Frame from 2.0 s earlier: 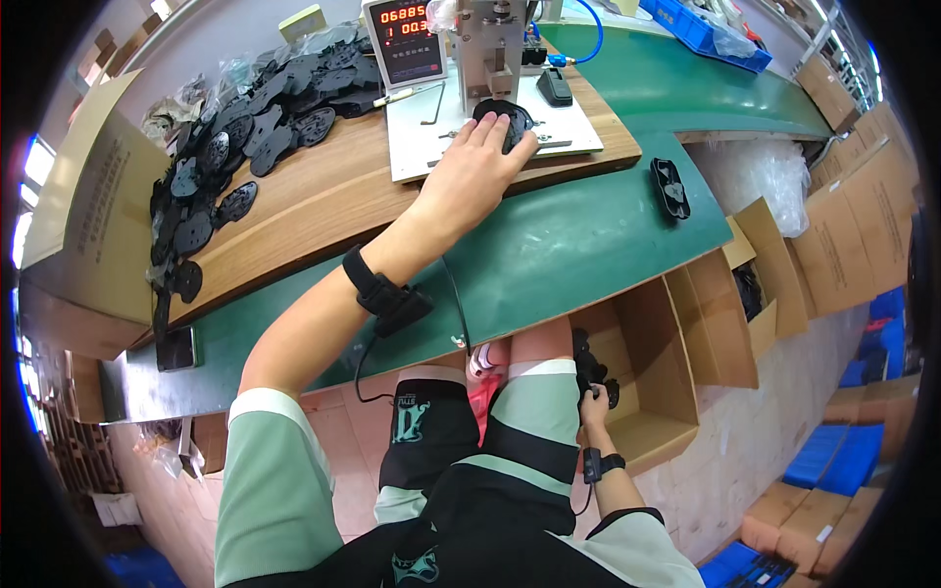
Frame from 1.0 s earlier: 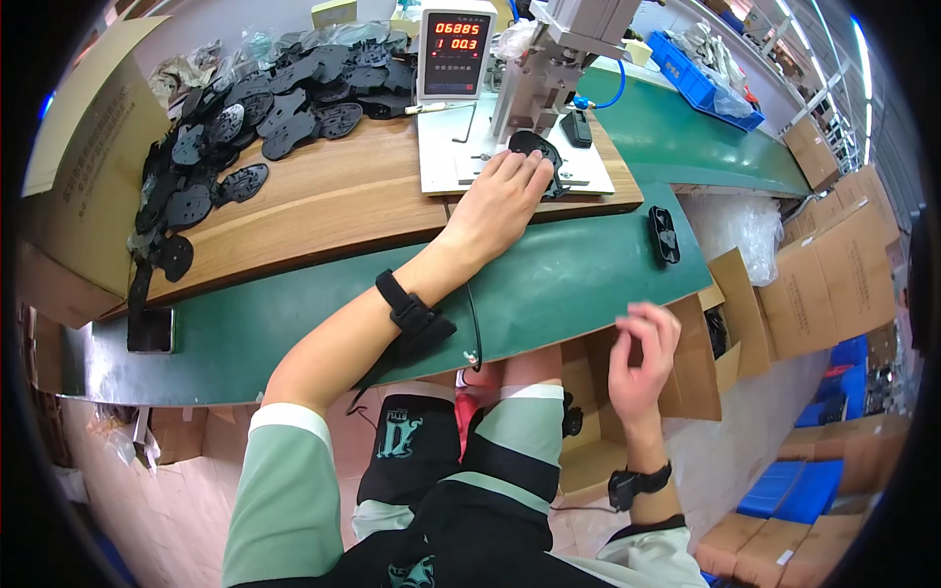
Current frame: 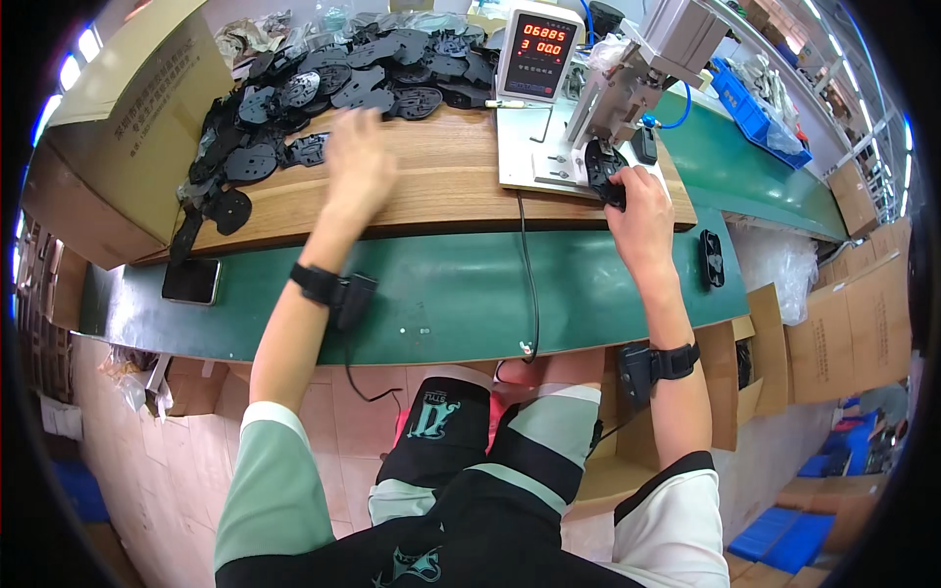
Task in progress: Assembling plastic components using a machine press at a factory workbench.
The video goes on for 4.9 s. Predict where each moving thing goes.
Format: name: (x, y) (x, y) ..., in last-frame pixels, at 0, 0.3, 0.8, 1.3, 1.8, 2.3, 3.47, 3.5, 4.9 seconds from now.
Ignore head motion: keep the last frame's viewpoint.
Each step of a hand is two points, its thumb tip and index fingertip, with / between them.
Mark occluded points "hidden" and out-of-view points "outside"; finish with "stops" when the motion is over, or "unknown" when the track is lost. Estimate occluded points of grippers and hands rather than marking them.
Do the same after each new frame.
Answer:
black oval plastic plate: (606, 172) (610, 173) (606, 172) (616, 165) (623, 407) (580, 412) hidden hidden hidden
black oval plastic plate: (307, 150) (353, 155) (457, 186) (529, 173) (612, 167) (608, 169) (612, 166) (611, 166) (607, 172)
black oval plastic plate: (228, 209) (228, 209) (228, 209) (228, 209) (228, 209) (228, 209) (228, 209) (228, 209) (364, 194)
left hand: (381, 151)/(373, 113) (378, 175)/(366, 149) (447, 224)/(469, 191) (492, 199)/(516, 170) (592, 192)/(617, 173) (586, 199)/(611, 177) (608, 199)/(617, 171) (610, 199)/(618, 172) (374, 223)/(373, 182)
right hand: (615, 205)/(618, 183) (617, 207)/(620, 185) (614, 204)/(617, 181) (626, 185)/(629, 171) (621, 417)/(634, 408) (567, 426)/(573, 421) (614, 209)/(622, 169) (615, 204)/(622, 166) (613, 201)/(611, 173)

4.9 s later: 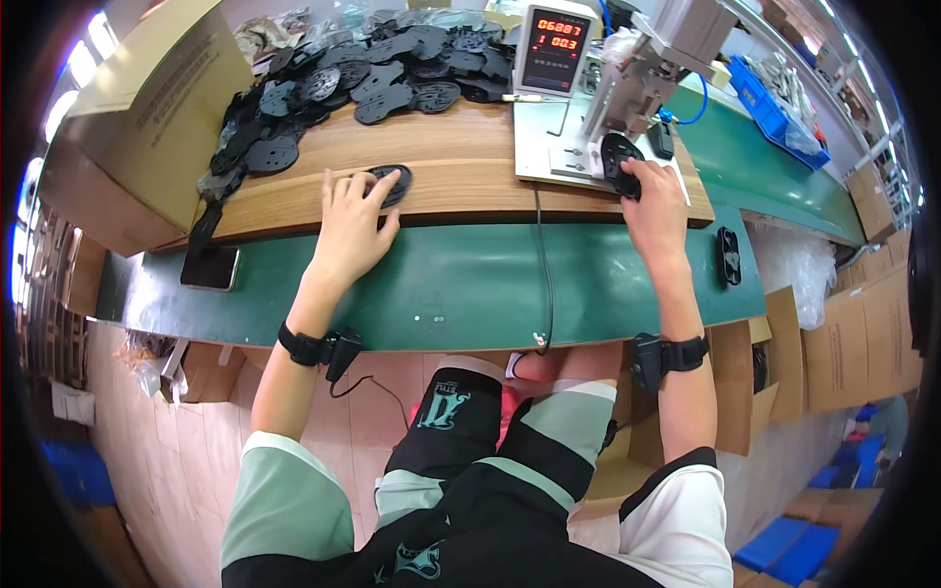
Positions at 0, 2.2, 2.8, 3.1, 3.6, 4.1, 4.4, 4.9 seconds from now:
black oval plastic plate: (382, 185) (624, 162) (621, 163) (625, 166) (618, 163) stops
black oval plastic plate: (384, 103) (384, 103) (384, 103) (384, 103) (380, 104) (398, 129) (434, 177) (455, 186)
black oval plastic plate: (435, 97) (435, 97) (435, 97) (435, 97) (435, 97) (441, 119) (429, 121) (429, 121)
left hand: (392, 215)/(392, 174) (612, 191)/(638, 161) (609, 202)/(645, 150) (490, 136)/(488, 80) (398, 143)/(388, 121) (391, 132)/(391, 102) (424, 159)/(422, 133) (480, 233)/(484, 187)
right hand: (630, 195)/(628, 166) (648, 377)/(647, 368) (628, 189)/(637, 168) stops

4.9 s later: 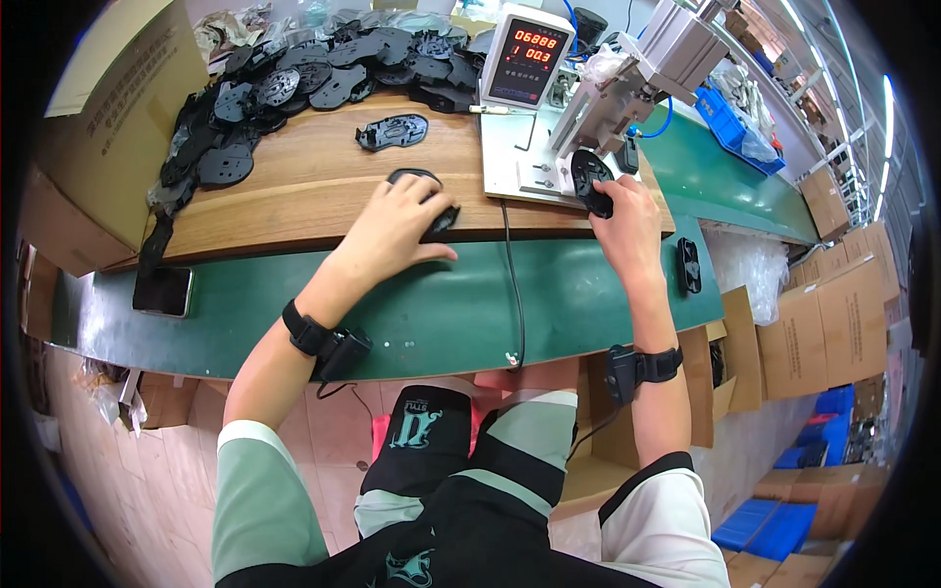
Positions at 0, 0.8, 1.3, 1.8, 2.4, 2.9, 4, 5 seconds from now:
black oval plastic plate: (593, 182) (648, 349) (573, 418) (559, 421) hidden hidden hidden hidden
black oval plastic plate: (423, 203) (534, 211) (601, 180) (610, 183) (604, 185) (601, 180) (592, 181) (571, 423)
black oval plastic plate: (393, 132) (393, 132) (393, 132) (393, 132) (393, 132) (393, 132) (404, 185) (606, 185)
left hand: (446, 250)/(451, 202) (485, 235)/(531, 214) (568, 205)/(597, 195) (584, 210)/(607, 195) (584, 214)/(617, 165) (574, 215)/(613, 161) (428, 242)/(428, 186) (594, 218)/(630, 205)
right hand: (600, 210)/(600, 187) (648, 366)/(657, 351) (577, 426)/(579, 422) (545, 434)/(544, 428) (625, 330)/(633, 303) (592, 217)/(599, 180) (599, 212)/(592, 185) (568, 430)/(572, 422)

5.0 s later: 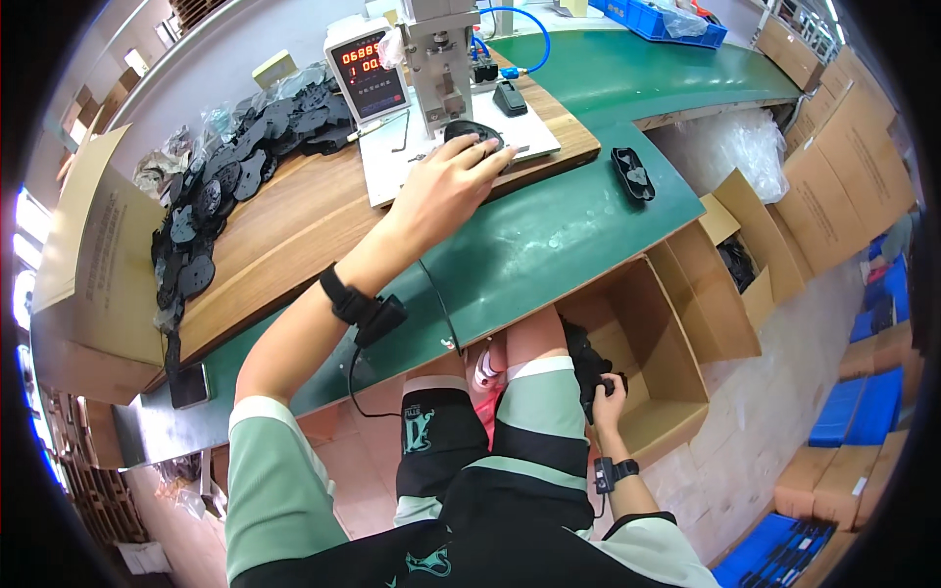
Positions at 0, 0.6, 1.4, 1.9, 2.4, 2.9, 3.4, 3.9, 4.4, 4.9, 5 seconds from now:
black oval plastic plate: (475, 143) (460, 140) (463, 144) (467, 144) (472, 147) (465, 147) (462, 148) (475, 131) (617, 346) (592, 374) (596, 376)
black oval plastic plate: (194, 275) (194, 275) (194, 275) (194, 275) (194, 275) (219, 274) (221, 279) (312, 263) (422, 182) (456, 143) (465, 140)
left hand: (484, 178)/(510, 148) (470, 175)/(487, 149) (473, 180)/(496, 147) (480, 179)/(485, 132) (258, 197)/(244, 160) (223, 281)/(207, 259) (219, 278)/(201, 273) (292, 272)/(292, 242) (412, 214)/(445, 186) (464, 175)/(490, 148) (466, 174)/(493, 147)
right hand: (601, 386)/(602, 377) (583, 395)/(585, 388) (632, 323)/(626, 319) (502, 185)/(485, 144) (500, 170)/(487, 144) (492, 168)/(484, 157) (488, 162)/(480, 157) (493, 145)/(490, 132) (617, 366)/(619, 351) (587, 393)/(592, 387) (584, 394)/(588, 388)

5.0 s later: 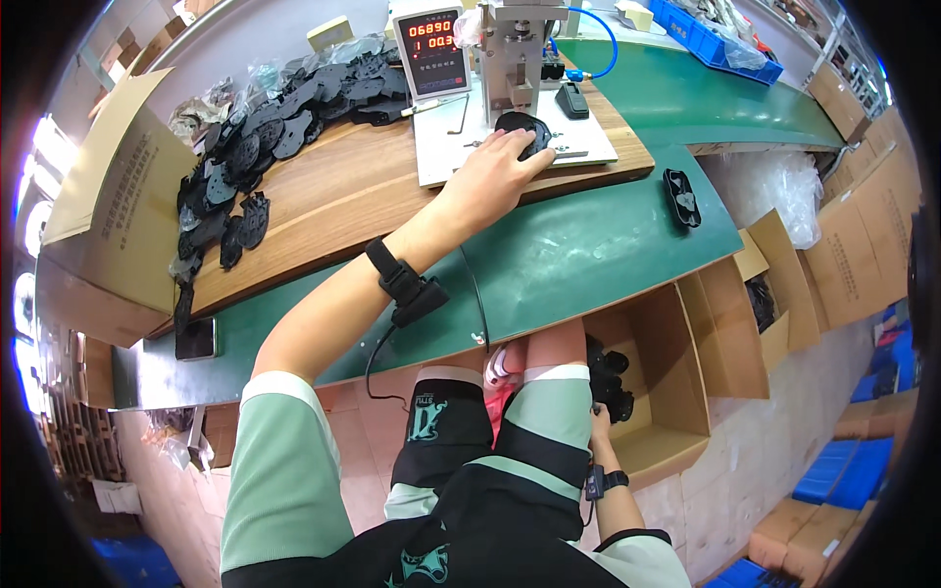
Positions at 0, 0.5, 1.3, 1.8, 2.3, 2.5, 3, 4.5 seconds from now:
black oval plastic plate: (522, 134) (510, 141) (507, 144) (510, 144) (507, 142) (523, 138) (612, 393) hidden
black oval plastic plate: (231, 243) (231, 243) (231, 243) (290, 212) (267, 211) (350, 181) (520, 134) (495, 137)
black oval plastic plate: (253, 219) (253, 219) (253, 219) (283, 191) (292, 193) stops
left hand: (514, 168)/(546, 146) (517, 170)/(542, 133) (300, 190)/(274, 167) (324, 225)/(305, 195) (274, 229)/(266, 208) (351, 215)/(365, 185) (529, 175)/(544, 153) (527, 169)/(538, 123)
right hand: (586, 406)/(590, 400) (592, 301)/(590, 279) (535, 164)/(528, 141) (536, 161)/(530, 143) (531, 162)/(524, 144) (547, 158)/(540, 140) (621, 408)/(625, 397) (545, 202)/(537, 149)

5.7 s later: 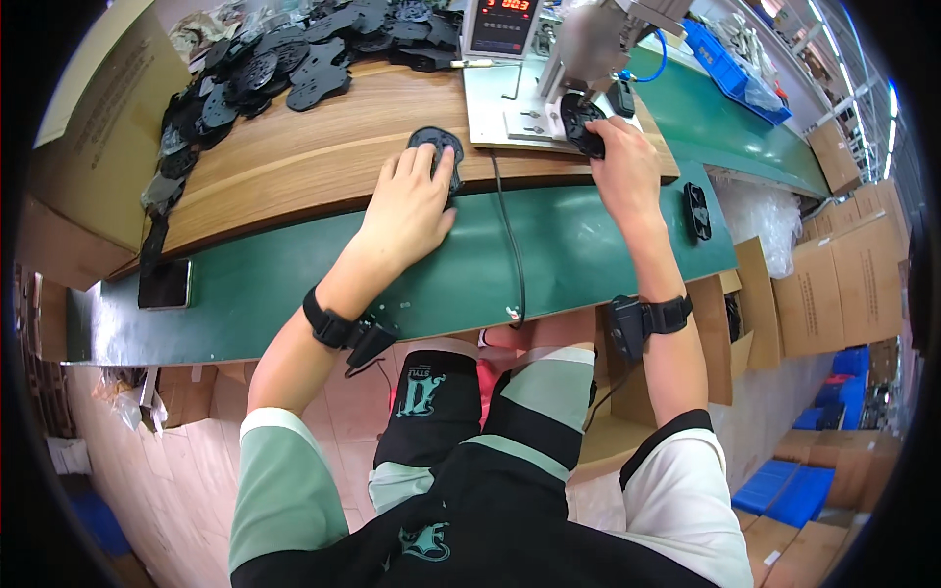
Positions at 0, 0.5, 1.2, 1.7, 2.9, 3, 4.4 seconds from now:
black oval plastic plate: (582, 125) (585, 123) (586, 384) (572, 376) hidden hidden hidden
black oval plastic plate: (437, 156) (449, 135) (601, 123) (597, 119) (592, 131) (590, 133) (640, 137)
black oval plastic plate: (318, 87) (318, 87) (318, 87) (318, 87) (318, 87) (318, 87) (548, 116)
left hand: (442, 200)/(446, 153) (417, 165)/(437, 130) (569, 151)/(602, 133) (570, 152)/(601, 130) (578, 153)/(621, 97) (567, 145)/(605, 86) (509, 149)/(548, 120)
right hand: (601, 155)/(593, 127) (599, 149)/(595, 126) (585, 395)/(590, 389) (557, 384)/(554, 383) (595, 151)/(597, 127) (596, 153)/(597, 130) (635, 157)/(636, 141)

